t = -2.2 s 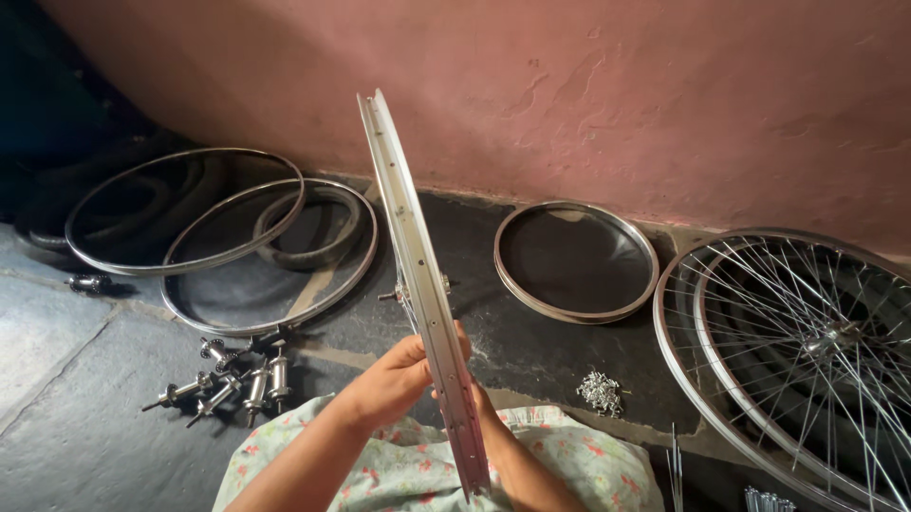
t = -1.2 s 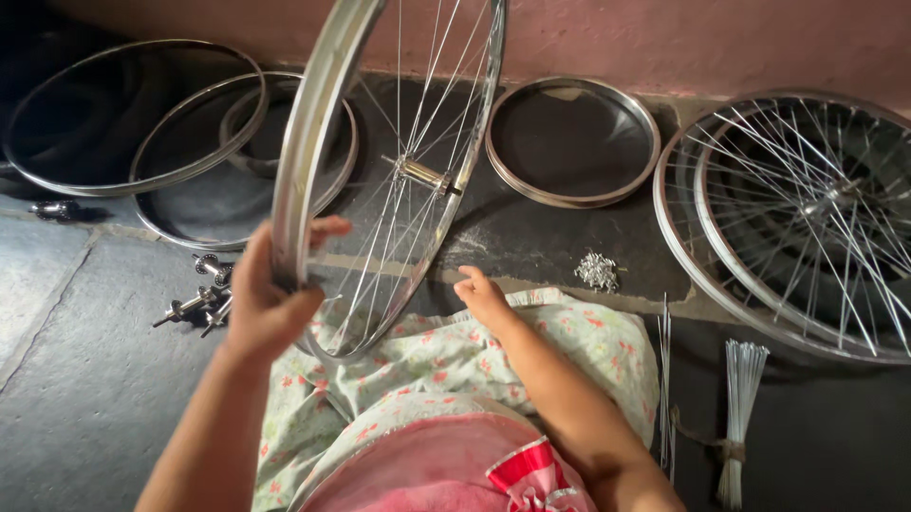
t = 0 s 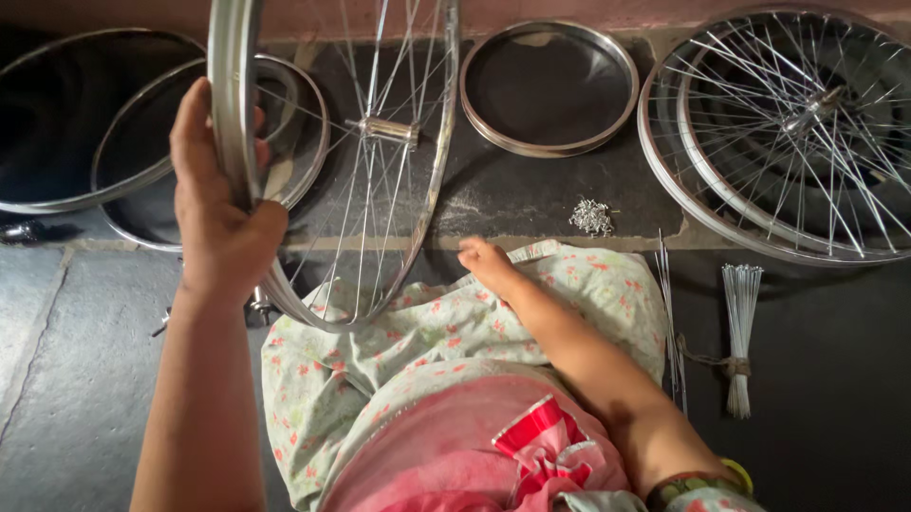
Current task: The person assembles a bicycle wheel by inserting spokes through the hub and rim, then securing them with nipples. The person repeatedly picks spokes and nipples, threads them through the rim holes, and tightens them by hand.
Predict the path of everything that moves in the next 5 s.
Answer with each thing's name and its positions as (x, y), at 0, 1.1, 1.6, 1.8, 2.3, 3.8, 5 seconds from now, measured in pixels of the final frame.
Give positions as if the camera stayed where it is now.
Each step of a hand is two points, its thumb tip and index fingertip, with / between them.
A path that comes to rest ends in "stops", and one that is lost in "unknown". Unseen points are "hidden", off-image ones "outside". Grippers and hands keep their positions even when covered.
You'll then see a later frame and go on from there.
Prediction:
single thin metal spoke: hidden hidden hidden hidden (670, 308) (518, 143) (458, 145)
left hand: (265, 201)/(208, 94) (257, 218)/(213, 104) (262, 273)/(189, 201) (300, 293)/(242, 256) (267, 163)/(207, 69) (166, 191)/(116, 75) (189, 196)/(134, 80)
right hand: (457, 254)/(455, 239) (456, 225)/(436, 208) (664, 320)/(687, 312) (671, 319)/(672, 312) (677, 323)/(682, 326) (541, 140)/(523, 138) (491, 147)/(495, 142)

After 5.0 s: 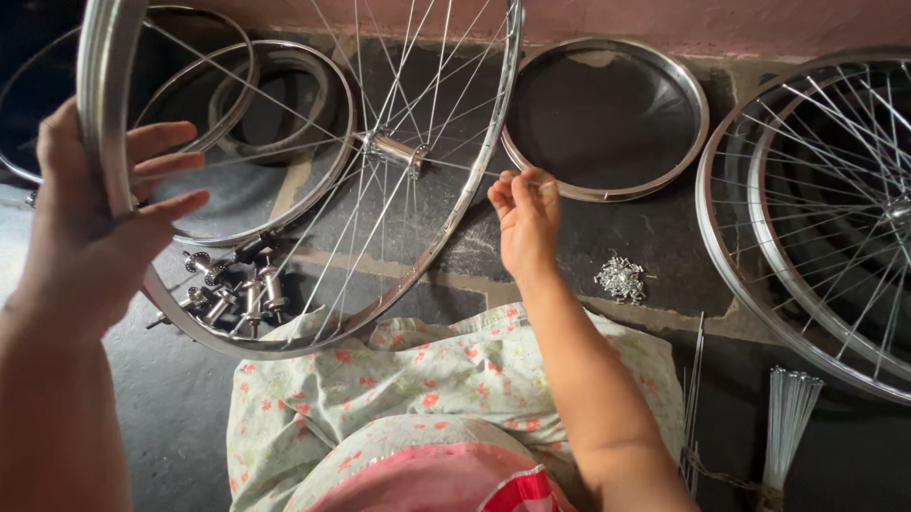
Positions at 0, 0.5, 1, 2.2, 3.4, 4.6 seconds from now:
partly laced silver bicycle wheel: (367, 146) (363, 151) (366, 176) (369, 174) (373, 175) (382, 168)
single thin metal spoke: (484, 172) (418, 163) (408, 184) (319, 181) (314, 177) hidden
left hand: (168, 215)/(107, 95) (209, 265)/(133, 130) (260, 177)/(271, 172) (174, 186)/(178, 185) (210, 159)/(229, 148) (299, 350)/(267, 292)
right hand: (520, 179)/(526, 174) (432, 164)/(432, 157) (430, 193)/(428, 190) (439, 190)/(429, 163) (442, 190)/(431, 164) (420, 235)/(403, 203)

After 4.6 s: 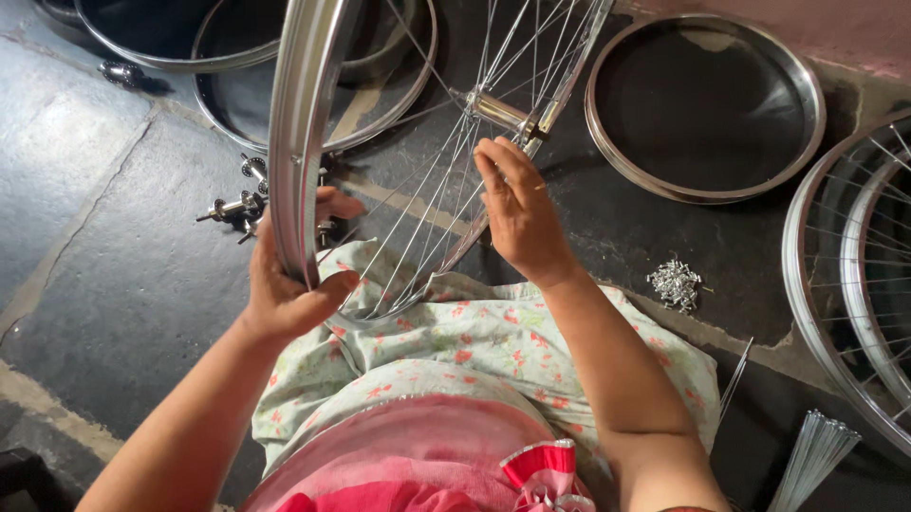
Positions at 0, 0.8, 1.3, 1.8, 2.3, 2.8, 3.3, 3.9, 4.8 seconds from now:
partly laced silver bicycle wheel: (470, 108) (470, 101) (448, 89) (466, 87) (458, 87) (462, 94) (494, 119) (511, 132) (507, 132)
small silver spoke nipple: hidden hidden hidden hidden hidden (594, 242) (479, 316) (475, 331) (555, 312)
left hand: (347, 274)/(328, 209) (383, 296)/(360, 220) (315, 166)/(306, 94) (350, 151)/(340, 140) (369, 147)/(327, 5) (423, 140)/(389, 55) (513, 145)/(482, 9) (530, 191)/(550, 194) (527, 203)/(538, 204)
right hand: (483, 189)/(477, 151) (464, 203)/(454, 158) (680, 197)/(679, 171) (653, 284)/(657, 272) (644, 279)/(650, 269) (599, 235)/(601, 231) (455, 320)/(456, 308) (464, 342)/(466, 335) (544, 342)/(545, 334)

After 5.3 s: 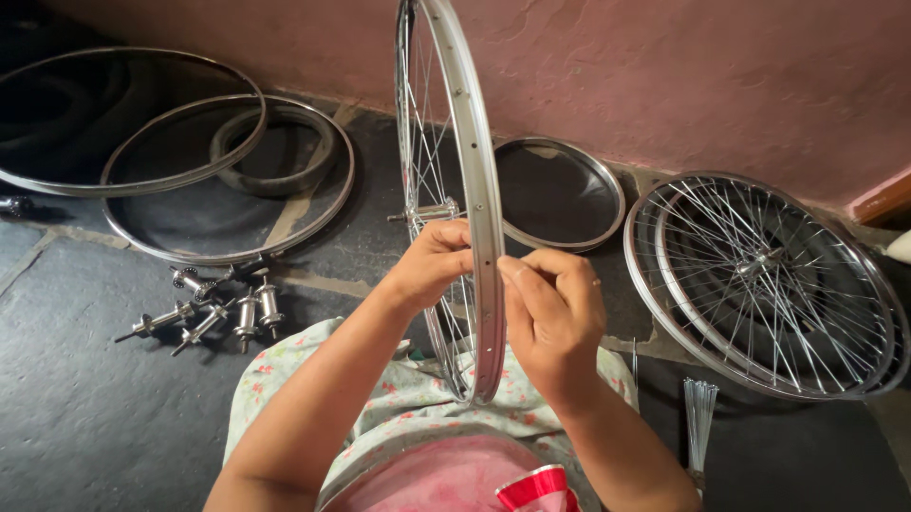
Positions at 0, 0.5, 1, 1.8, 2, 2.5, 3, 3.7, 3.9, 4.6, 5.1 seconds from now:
small silver spoke nipple: (500, 265) (490, 255) (485, 261) (486, 259) hidden hidden hidden (500, 287) (497, 287) hidden hidden
left hand: (481, 260)/(488, 257) (480, 262)/(497, 253) (472, 259)/(482, 254) (476, 261)/(483, 262) (475, 259)/(485, 258) (476, 258)/(486, 258) (489, 268)/(506, 262) (485, 274)/(505, 271) (482, 276)/(501, 280) (478, 291)/(496, 285) (486, 281)/(490, 285)
right hand: (509, 272)/(505, 259) (493, 268)/(490, 255) (484, 273)/(484, 261) (492, 279)/(491, 261) (491, 272)/(489, 258) (484, 279)/(485, 266) (505, 285)/(498, 266) (505, 300)/(536, 280) (503, 302)/(529, 281) (499, 307)/(490, 286) (507, 308)/(498, 290)

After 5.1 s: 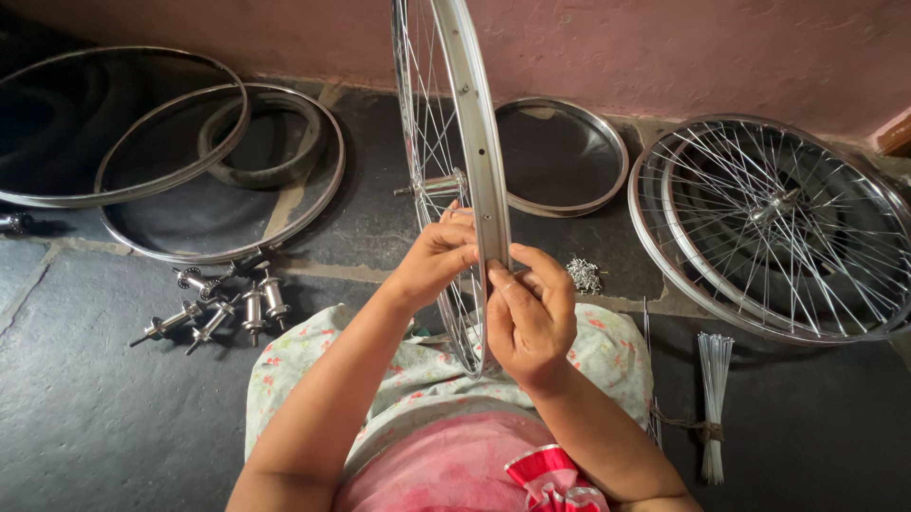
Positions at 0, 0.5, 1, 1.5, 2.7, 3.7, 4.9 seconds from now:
left hand: (487, 254)/(492, 257) (478, 249)/(485, 249) (476, 264)/(482, 262) (485, 265)/(490, 262) (476, 271)/(499, 246) (489, 265)/(505, 260) (498, 279)/(505, 291)
right hand: (509, 279)/(497, 261) (496, 277)/(490, 260) (495, 279)/(490, 264) (493, 278)/(494, 268) (508, 303)/(495, 273) (506, 301)/(497, 272) (514, 329)/(552, 283)

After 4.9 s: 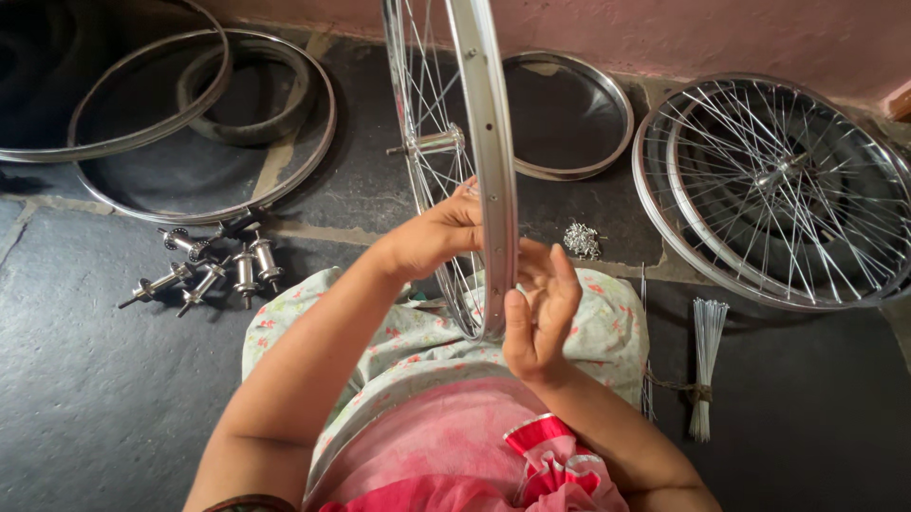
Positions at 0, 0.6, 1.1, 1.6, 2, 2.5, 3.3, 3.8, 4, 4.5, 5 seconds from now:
partly laced silver bicycle wheel: (450, 142) (455, 142) (457, 141) (478, 142) (483, 145) (403, 132) (379, 110) (399, 122) (397, 115) (384, 120) (387, 134)
left hand: (497, 243)/(503, 255) (494, 242)/(500, 243) (502, 240)/(512, 257) (508, 247)/(516, 245) (497, 253)/(502, 274) (366, 234)/(386, 220) (350, 216)/(289, 142) (318, 228)/(276, 150) (302, 201)/(272, 131) (271, 224)/(230, 151) (284, 267)/(253, 196)
right hand: (512, 294)/(552, 247) (507, 298)/(492, 264) (508, 297)/(493, 263) (501, 301)/(491, 267) (479, 313)/(466, 277) (378, 296)/(354, 280) (363, 315)/(357, 290) (597, 300)/(603, 273) (665, 354)/(700, 355) (677, 367)/(705, 363) (643, 338)/(647, 343)

